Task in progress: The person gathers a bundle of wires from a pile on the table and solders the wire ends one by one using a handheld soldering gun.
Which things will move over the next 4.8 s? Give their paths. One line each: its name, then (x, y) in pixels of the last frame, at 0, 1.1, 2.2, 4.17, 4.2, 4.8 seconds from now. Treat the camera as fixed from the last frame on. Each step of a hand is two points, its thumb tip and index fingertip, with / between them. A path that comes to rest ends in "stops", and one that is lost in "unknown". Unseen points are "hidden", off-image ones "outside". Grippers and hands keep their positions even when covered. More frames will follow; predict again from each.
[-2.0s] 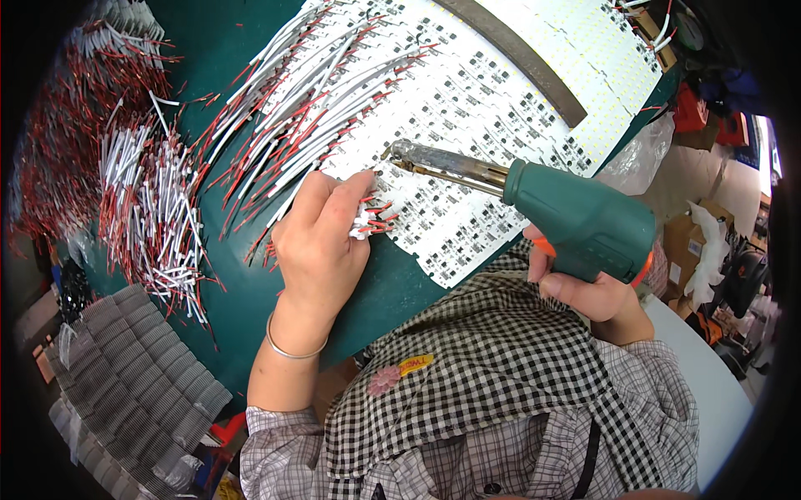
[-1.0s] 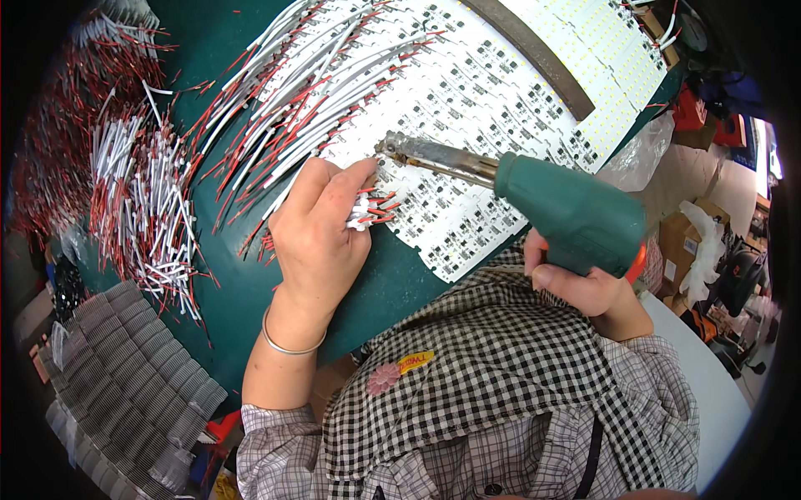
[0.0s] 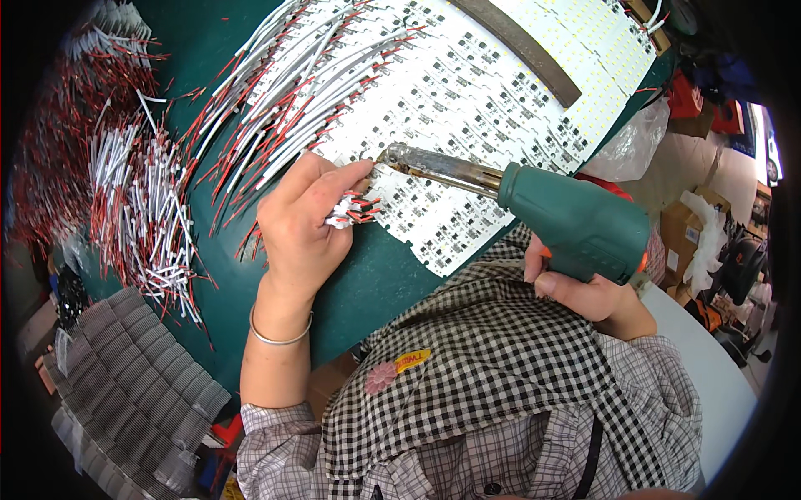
green soldering gun: (546, 201) (599, 165) (553, 177) (572, 191) (580, 186) (599, 165)
bundle of white and red wires: (344, 211) (303, 222) (358, 195) (368, 199) (369, 199) (334, 176)
left hand: (346, 190)/(366, 162) (304, 180)/(306, 125) (334, 185)/(362, 148) (347, 186)/(373, 154) (347, 185)/(372, 154) (335, 153)/(333, 121)
right hand: (540, 281)/(534, 247) (581, 260)/(576, 188) (548, 267)/(534, 212) (558, 270)/(548, 222) (562, 270)/(551, 216) (585, 257)/(573, 186)

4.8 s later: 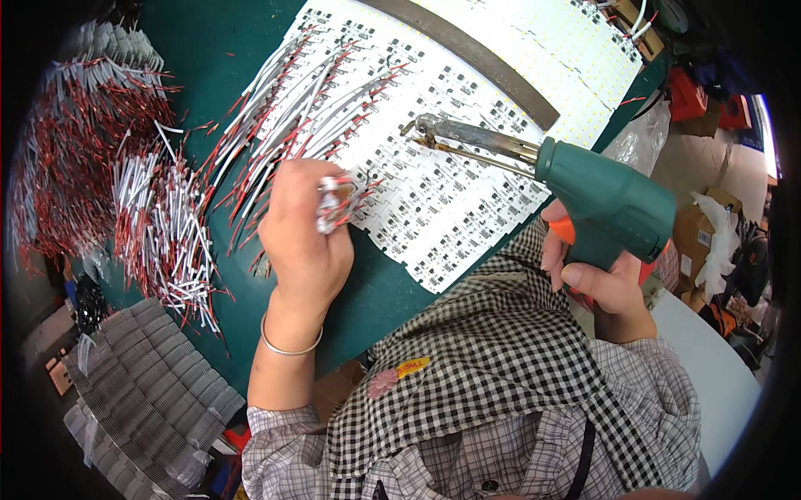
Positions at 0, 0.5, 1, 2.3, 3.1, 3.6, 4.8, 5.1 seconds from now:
green soldering gun: (578, 181) (566, 183) (539, 196) (548, 189) (565, 205) (546, 214) (605, 172) (598, 174)
bundle of white and red wires: (332, 205) (364, 207) (367, 205) (375, 208) (374, 208) (382, 210) (362, 193) (361, 208)
left hand: (332, 184)/(328, 157) (333, 206)/(368, 163) (336, 210)/(366, 167) (347, 204)/(370, 168) (342, 205)/(377, 168) (355, 201)/(382, 170) (343, 191)/(370, 134) (354, 196)/(376, 148)
right hand: (567, 272)/(553, 204) (557, 272)/(539, 208) (541, 276)/(525, 229) (537, 269)/(524, 233) (557, 289)/(545, 230) (540, 286)/(530, 246) (585, 268)/(584, 187) (583, 264)/(581, 186)

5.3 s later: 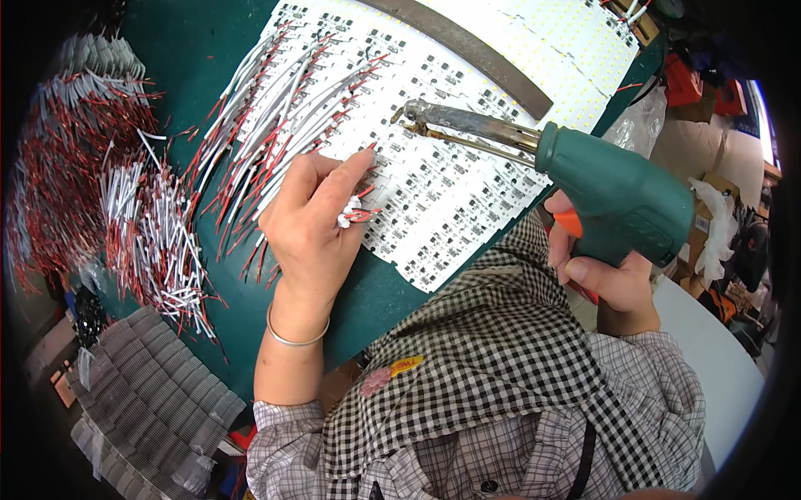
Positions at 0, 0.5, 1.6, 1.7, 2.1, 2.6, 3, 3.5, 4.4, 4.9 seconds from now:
green soldering gun: (581, 170) (553, 175) (587, 175) (586, 181) (566, 197) (554, 205) (618, 181) (611, 170) (589, 169) (576, 172)
bundle of white and red wires: (352, 211) (359, 201) (355, 198) (357, 197) (360, 194) (366, 195) (366, 196) (338, 178) (364, 179) (367, 179)
left hand: (343, 198)/(363, 152) (349, 191)/(364, 156) (336, 193)/(366, 151) (338, 192)/(372, 152) (340, 195)/(375, 156) (348, 191)/(374, 157) (347, 194)/(373, 161) (353, 164)/(353, 136) (346, 180)/(370, 137) (347, 185)/(374, 138)
right hand: (570, 277)/(561, 198) (547, 259)/(538, 226) (572, 270)/(569, 187) (571, 274)/(566, 198) (553, 278)/(546, 232) (545, 278)/(538, 226) (587, 270)/(591, 183) (590, 267)/(592, 190) (572, 259)/(568, 202) (563, 260)/(555, 227)

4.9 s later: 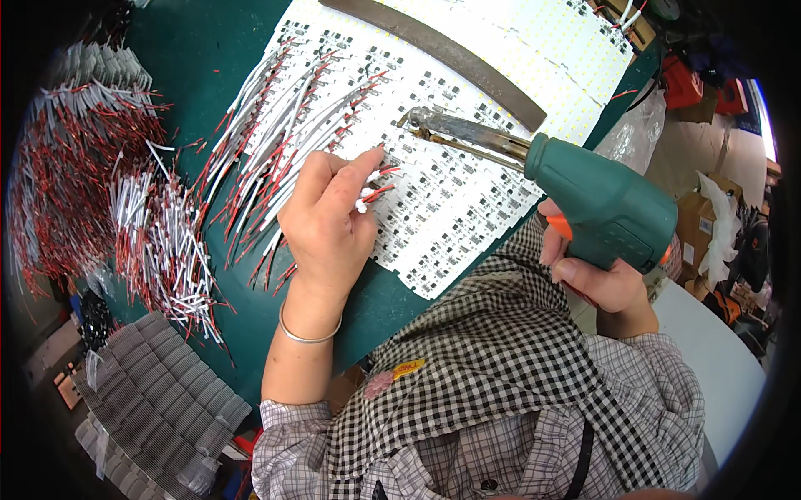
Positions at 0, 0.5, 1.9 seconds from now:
green soldering gun: (569, 180) (556, 180) (552, 173)
right hand: (558, 266)/(550, 233) (549, 261)/(545, 240) (549, 267)/(541, 202)

